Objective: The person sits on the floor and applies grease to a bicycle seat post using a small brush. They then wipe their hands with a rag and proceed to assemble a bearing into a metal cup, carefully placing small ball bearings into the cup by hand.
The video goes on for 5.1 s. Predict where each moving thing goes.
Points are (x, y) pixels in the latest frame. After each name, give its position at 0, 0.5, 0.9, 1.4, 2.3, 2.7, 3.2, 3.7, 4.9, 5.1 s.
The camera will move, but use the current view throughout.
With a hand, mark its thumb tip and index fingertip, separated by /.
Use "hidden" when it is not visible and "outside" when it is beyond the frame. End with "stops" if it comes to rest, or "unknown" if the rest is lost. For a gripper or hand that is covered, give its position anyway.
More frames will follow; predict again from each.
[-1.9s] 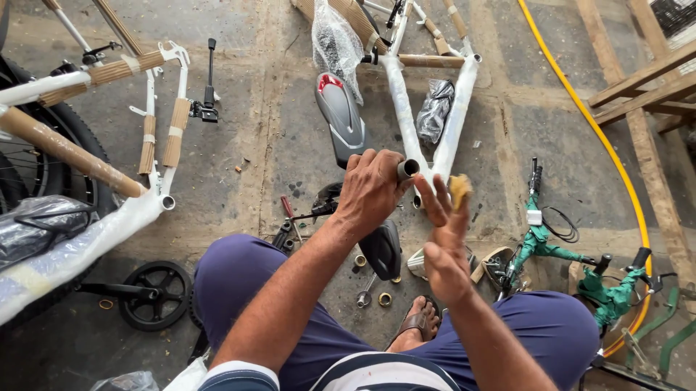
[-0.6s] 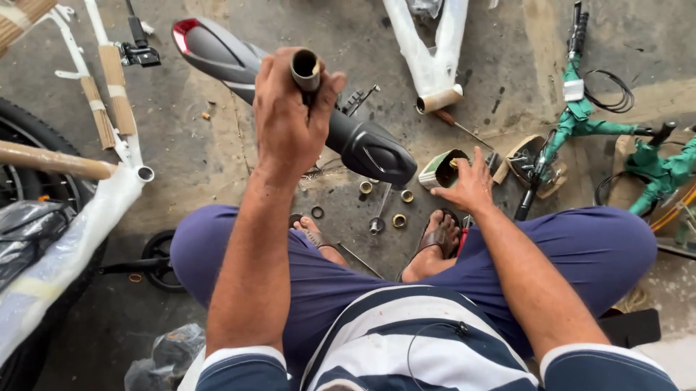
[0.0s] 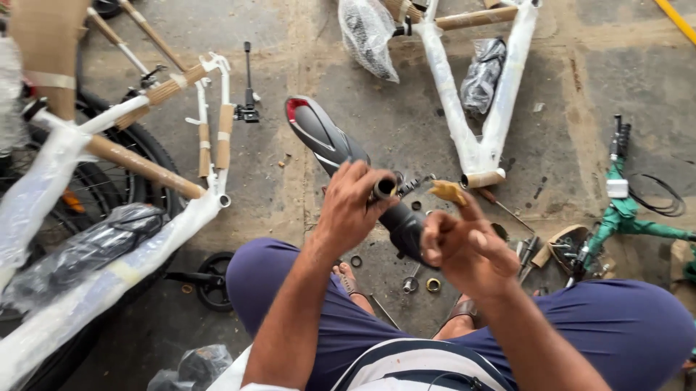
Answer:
black bicycle fork with mudguard: (364, 185) (331, 238) (329, 239) (340, 232) (374, 170) (357, 200) (360, 207) (370, 203) (354, 192) (348, 193)
left hand: (397, 200)/(390, 181) (348, 274)/(344, 252) (347, 273)/(341, 250) (355, 259)/(350, 236) (379, 191)/(368, 173) (357, 221)/(345, 209) (368, 230)/(356, 217) (365, 227)/(366, 204) (357, 220)/(335, 215) (355, 221)/(330, 218)
right hand: (478, 240)/(447, 190) (389, 306)/(338, 268) (365, 326)/(357, 237) (391, 340)/(392, 245) (445, 256)/(460, 178) (369, 257)/(376, 188) (384, 254)/(383, 188) (389, 270)/(406, 198) (360, 264)/(384, 209) (366, 258)/(375, 194)

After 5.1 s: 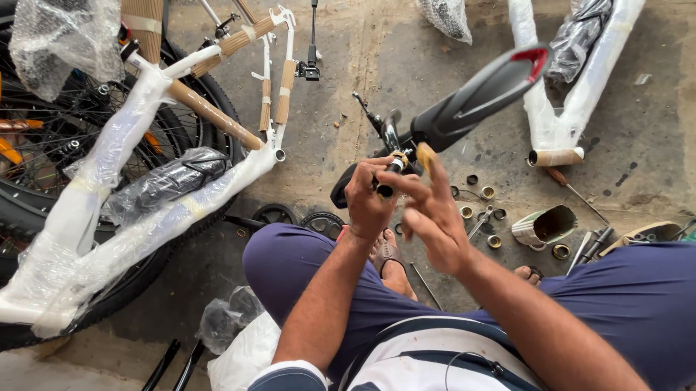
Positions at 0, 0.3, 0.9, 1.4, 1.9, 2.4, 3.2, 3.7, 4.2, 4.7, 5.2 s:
black bicycle fork with mudguard: (405, 149) (391, 147) (386, 153) (392, 157) (398, 159) (398, 158) (429, 151) (430, 143) (436, 146) (441, 144) (430, 139)
left hand: (408, 179)/(384, 172) (402, 177)/(381, 170) (408, 178)/(388, 171) (427, 184)/(412, 176) (429, 194)/(416, 184) (429, 189)/(416, 179) (490, 182)/(471, 165) (496, 173)/(475, 157) (501, 172)/(481, 158) (500, 169)/(483, 156) (495, 159)/(476, 146)
right hand: (417, 213)/(435, 148) (409, 231)/(435, 174) (420, 231)/(443, 170) (440, 235)/(429, 206) (446, 237)/(464, 167) (465, 227)/(478, 162) (481, 239)/(518, 197) (510, 252)/(560, 183) (489, 221)/(560, 175) (464, 230)/(524, 180) (485, 239)/(553, 173)

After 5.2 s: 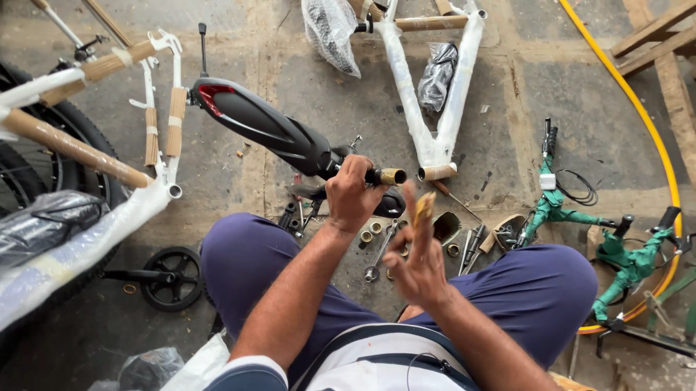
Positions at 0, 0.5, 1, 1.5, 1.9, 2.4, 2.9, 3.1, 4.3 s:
black bicycle fork with mudguard: (329, 165) (331, 164) (327, 162) (327, 164) (322, 161) (323, 158) (362, 164) (371, 167) (402, 184)
left hand: (387, 179)/(370, 169) (392, 179)/(371, 170) (390, 176)/(368, 167) (388, 175)/(368, 165) (383, 167)/(361, 161) (377, 164)/(368, 144) (425, 172)/(419, 157) (425, 172)/(426, 161) (453, 184)/(450, 179)
right hand: (387, 253)/(431, 189) (412, 203)/(444, 140) (410, 220)/(444, 165) (371, 243)/(405, 180) (387, 243)/(420, 178) (417, 166)/(420, 108) (472, 152)/(480, 117) (477, 175)/(484, 138) (571, 198)/(556, 167)

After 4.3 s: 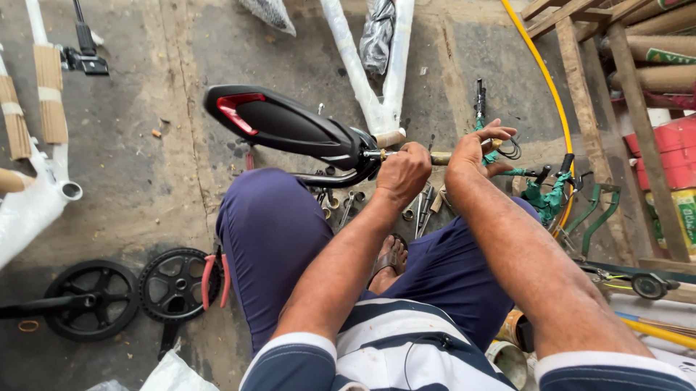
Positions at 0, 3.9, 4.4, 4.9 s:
right hand: (526, 158)/(507, 129) (422, 92)/(457, 62) (408, 154)/(435, 125) (521, 115)/(469, 96)

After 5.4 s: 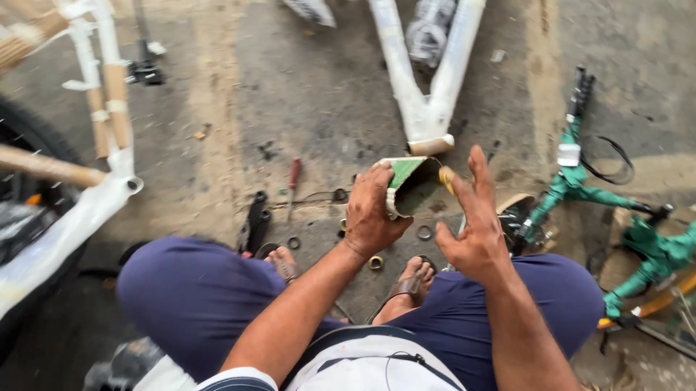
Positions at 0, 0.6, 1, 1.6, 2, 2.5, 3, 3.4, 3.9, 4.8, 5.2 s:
cut-open green and white grease container: (408, 185) (341, 208) (349, 210) (347, 212) (344, 213) (352, 221) (354, 219) (349, 218) (355, 222) (377, 243) (376, 238)
left hand: (409, 214)/(394, 169) (357, 223)/(346, 191) (366, 227)/(351, 196) (366, 226)/(346, 195) (359, 233)/(338, 196) (366, 236)/(366, 209) (367, 235)/(368, 209) (363, 235)/(360, 208) (367, 247)/(347, 211) (376, 265)/(368, 236) (373, 263)/(362, 229)
right hand: (435, 225)/(440, 172) (381, 287)/(370, 240) (384, 297)/(380, 234) (379, 307)/(379, 242) (365, 310)/(373, 236) (412, 263)/(385, 239) (392, 285)/(380, 244) (393, 290)/(372, 243) (419, 281)/(380, 247) (507, 306)/(394, 259) (547, 332)/(419, 273)

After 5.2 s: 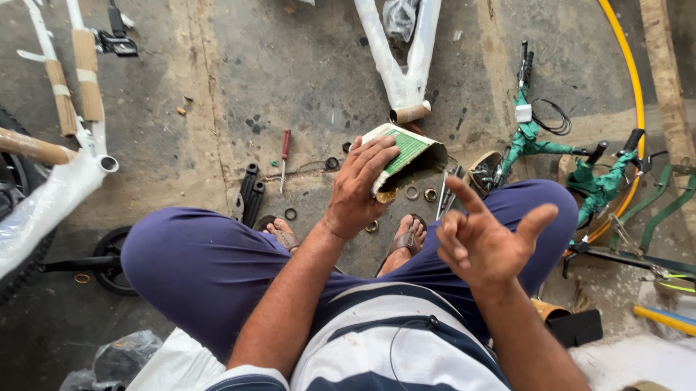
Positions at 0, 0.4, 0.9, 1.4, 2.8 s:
cut-open green and white grease container: (402, 160) (404, 161) (403, 165) (391, 161) (549, 304)
left hand: (399, 186)/(396, 146) (396, 187)/(396, 145) (393, 188)/(397, 149) (385, 192)/(390, 146) (377, 190)/(364, 156)
right hand: (553, 209)/(445, 181) (545, 197)/(447, 166) (416, 216)/(437, 162) (426, 213)/(429, 178) (532, 305)/(601, 316)

